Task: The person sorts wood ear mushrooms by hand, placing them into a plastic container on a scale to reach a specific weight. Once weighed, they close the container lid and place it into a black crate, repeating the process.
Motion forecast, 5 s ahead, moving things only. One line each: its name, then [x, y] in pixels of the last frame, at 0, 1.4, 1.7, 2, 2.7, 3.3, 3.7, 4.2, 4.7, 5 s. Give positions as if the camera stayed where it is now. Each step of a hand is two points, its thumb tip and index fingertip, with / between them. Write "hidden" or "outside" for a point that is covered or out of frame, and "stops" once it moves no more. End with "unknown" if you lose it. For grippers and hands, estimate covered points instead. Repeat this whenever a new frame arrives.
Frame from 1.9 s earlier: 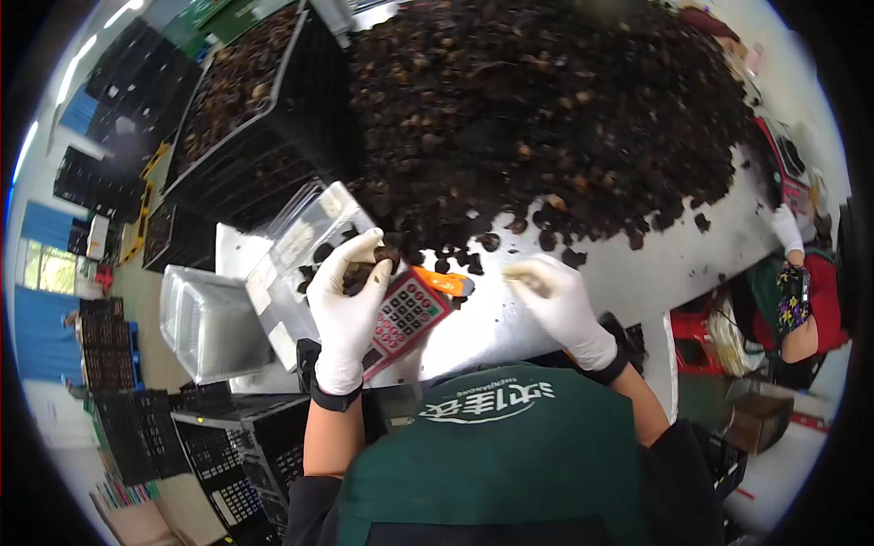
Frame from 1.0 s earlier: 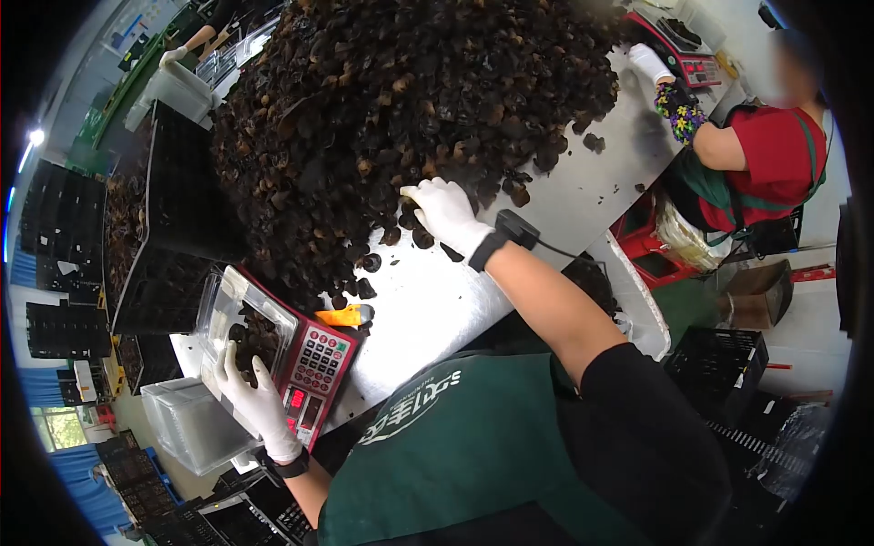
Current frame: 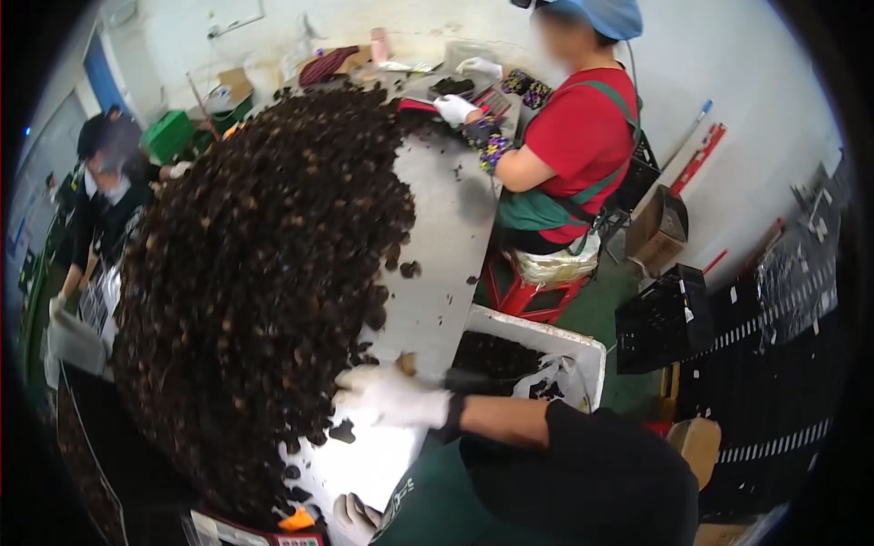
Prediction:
handful of dark wood ear mushrooms: hidden hidden [343, 430] outside [214, 537] outside outside outside hidden hidden
left hand: [365, 508]/[349, 496] [358, 518]/[350, 505] [362, 520]/[350, 506] outside outside outside outside outside outside outside
right hand: [366, 424]/[340, 401] [438, 367]/[443, 365] [328, 421]/[320, 415] outside [198, 540]/[199, 540] [191, 544]/outside outside outside outside outside

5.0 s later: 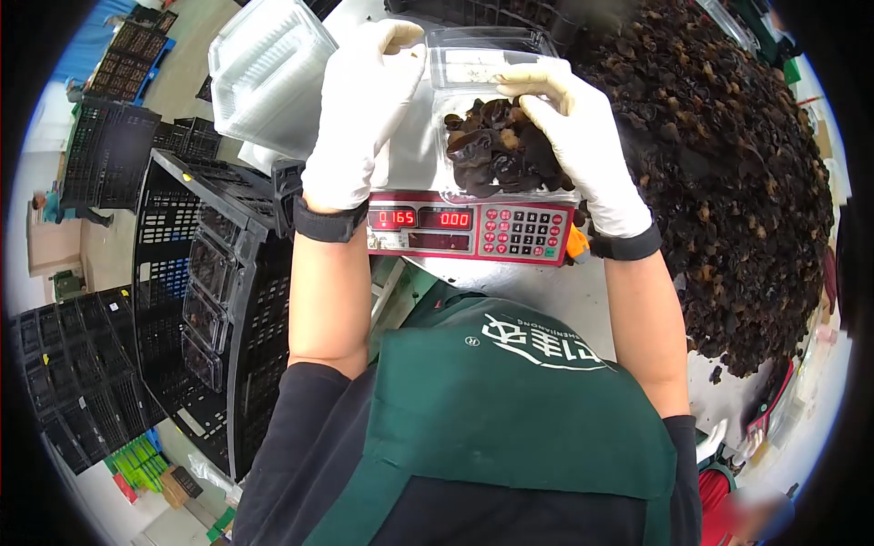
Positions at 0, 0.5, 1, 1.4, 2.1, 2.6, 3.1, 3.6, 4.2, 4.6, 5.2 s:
clear plastic clamshell container: [503, 134] [503, 134] [503, 134] [503, 134] [503, 134] [503, 134] [503, 134] [520, 134] [517, 139] [485, 192] [207, 364]
small brown wood ear mushroom piece: [544, 104] [555, 195] [573, 233] [635, 365] hidden hidden hidden hidden hidden hidden hidden
small clump of wood ear mushrooms: hidden hidden hidden hidden [674, 294] [491, 122] hidden hidden hidden hidden hidden
left hand: [422, 53]/[418, 36] [552, 212]/[552, 147] [567, 244]/[570, 234] [604, 316]/[611, 293] [507, 232]/[522, 211] [375, 137]/[384, 113] [413, 23]/[412, 8] [439, 72]/[430, 15] [450, 181]/[435, 126] [291, 299]/[220, 205] [203, 377]/[212, 368]
right hand: [526, 104]/[509, 81] [577, 194]/[570, 148] [582, 250]/[575, 225] [637, 370]/[638, 363] [667, 282]/[674, 270] [509, 134]/[488, 101] [614, 252]/[612, 235] [615, 216]/[617, 190] [592, 181]/[578, 159] [577, 224]/[563, 165] [489, 224]/[477, 190]

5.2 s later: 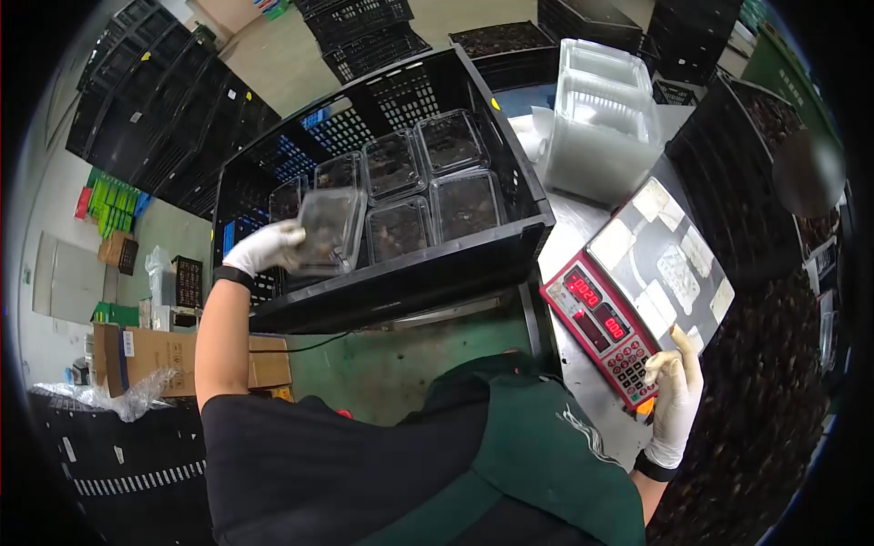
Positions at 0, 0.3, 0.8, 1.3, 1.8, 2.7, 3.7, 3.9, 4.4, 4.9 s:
clear plastic clamshell container: [328, 229] [348, 245] hidden hidden hidden hidden hidden hidden hidden hidden
clear plastic clamshell container: hidden hidden [607, 110] [711, 225] [695, 297] stops
large brown wood ear mushroom: hidden hidden hidden hidden hidden [672, 428] [673, 461] [665, 473] [638, 469] [586, 523]
left hand: [304, 232]/[312, 233] [417, 165]/[413, 143] [597, 126]/[592, 115] [685, 289]/[690, 284] [665, 353]/[686, 342] [663, 356]/[685, 352] [679, 412]/[697, 421] [667, 444]/[683, 454] [651, 459]/[655, 458] [637, 467]/[654, 469]
right hand: [674, 354]/[670, 329] [665, 383]/[662, 360] [617, 480]/[621, 466] [692, 459]/[721, 460] [664, 458]/[681, 454] [614, 432]/[622, 425] [678, 473]/[675, 457] [667, 487]/[661, 470] [645, 489]/[635, 472] [580, 530]/[586, 525]

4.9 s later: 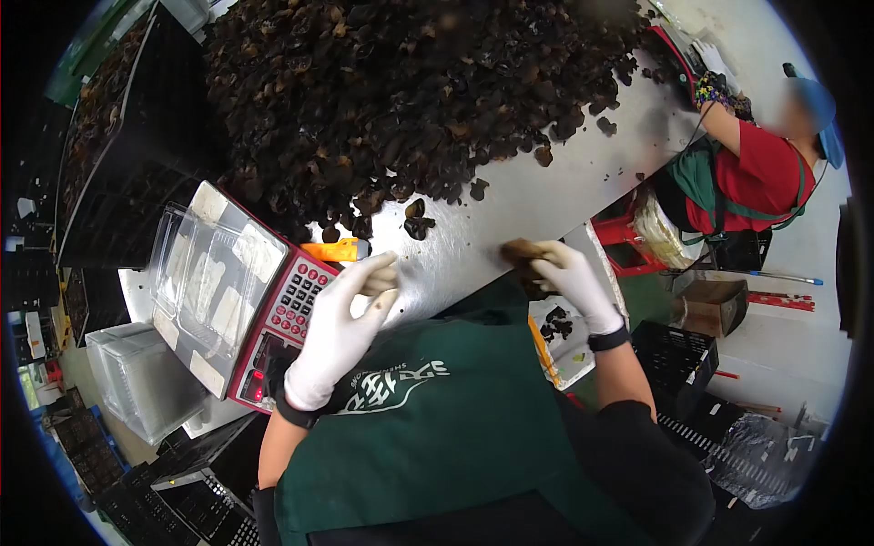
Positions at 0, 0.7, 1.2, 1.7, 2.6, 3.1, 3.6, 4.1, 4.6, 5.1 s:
handful of dark wood ear mushrooms: hidden hidden [439, 134] [377, 168] [216, 284] [220, 284] [220, 284] hidden hidden hidden
handful of dark wood ear mushrooms: hidden hidden hidden hidden hidden hidden [368, 192] [197, 290] hidden hidden
left hand: [388, 295]/[390, 259] [566, 490]/[619, 454] [386, 326]/[402, 301] [232, 339]/[226, 325] [213, 324]/[188, 306] [226, 310]/[198, 290] [231, 331]/[194, 307] [215, 325]/[165, 307] [166, 350]/[137, 340] [173, 355]/[139, 340]
right hand: [533, 265]/[528, 251] [399, 179]/[394, 138] [420, 141]/[420, 129] [361, 137]/[338, 146] [240, 257]/[208, 229] [370, 220]/[361, 175] [363, 192]/[353, 178] [207, 308]/[175, 278] [413, 169]/[394, 154] [396, 139]/[389, 138]

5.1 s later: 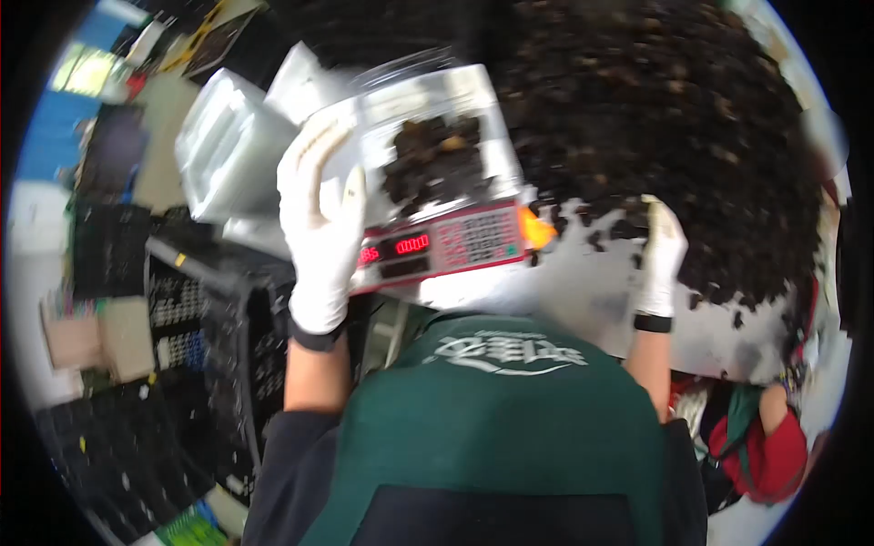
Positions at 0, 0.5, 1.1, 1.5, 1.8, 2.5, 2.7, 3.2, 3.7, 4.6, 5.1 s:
handful of dark wood ear mushrooms: [636, 221] [646, 237] [609, 243] [617, 241] [607, 233] [570, 249] [576, 255] [559, 304] [465, 163] hidden hidden
left hand: [358, 175]/[345, 128] [464, 161]/[474, 152] [589, 243]/[604, 204] [475, 185]/[481, 172] [446, 196]/[436, 135] [551, 253]/[566, 238] [553, 270]/[577, 246] [533, 304]/[551, 292] [447, 173]/[462, 142] [282, 268]/[243, 234] [329, 234]/[310, 197]
right hand: [654, 205]/[645, 196] [676, 228]/[650, 224] [639, 222]/[602, 217] [632, 213]/[605, 215] [625, 213]/[593, 202] [581, 247]/[576, 251] [586, 250]/[584, 255] [563, 280]/[552, 291] [558, 248]/[540, 260] [493, 144]/[479, 128] [629, 240]/[647, 216]

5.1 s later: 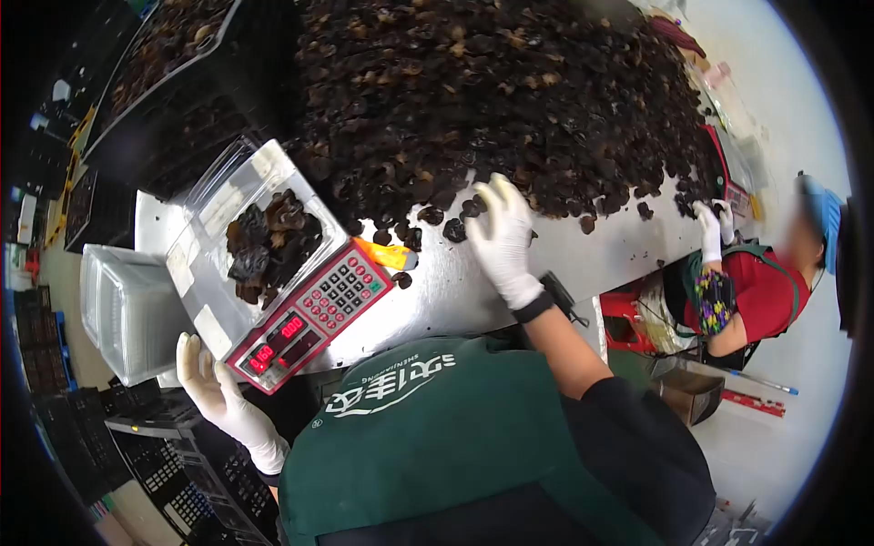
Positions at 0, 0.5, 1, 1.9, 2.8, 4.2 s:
clear plastic clamshell container: [266, 239] [266, 239] [266, 239] [264, 239] [264, 249] outside
small dark wood ear mushroom piece: [474, 207] [449, 230] [265, 234] hidden hidden hidden
left hand: [212, 362]/[184, 339] [209, 344]/[181, 320] [187, 369]/[151, 354] [191, 264]/[178, 246] [238, 319]/[205, 290] outside
right hand: [475, 217]/[480, 187] [446, 243]/[444, 222] [272, 235]/[258, 221] [343, 233]/[331, 225] [327, 231]/[318, 213] [236, 391]/[207, 370]

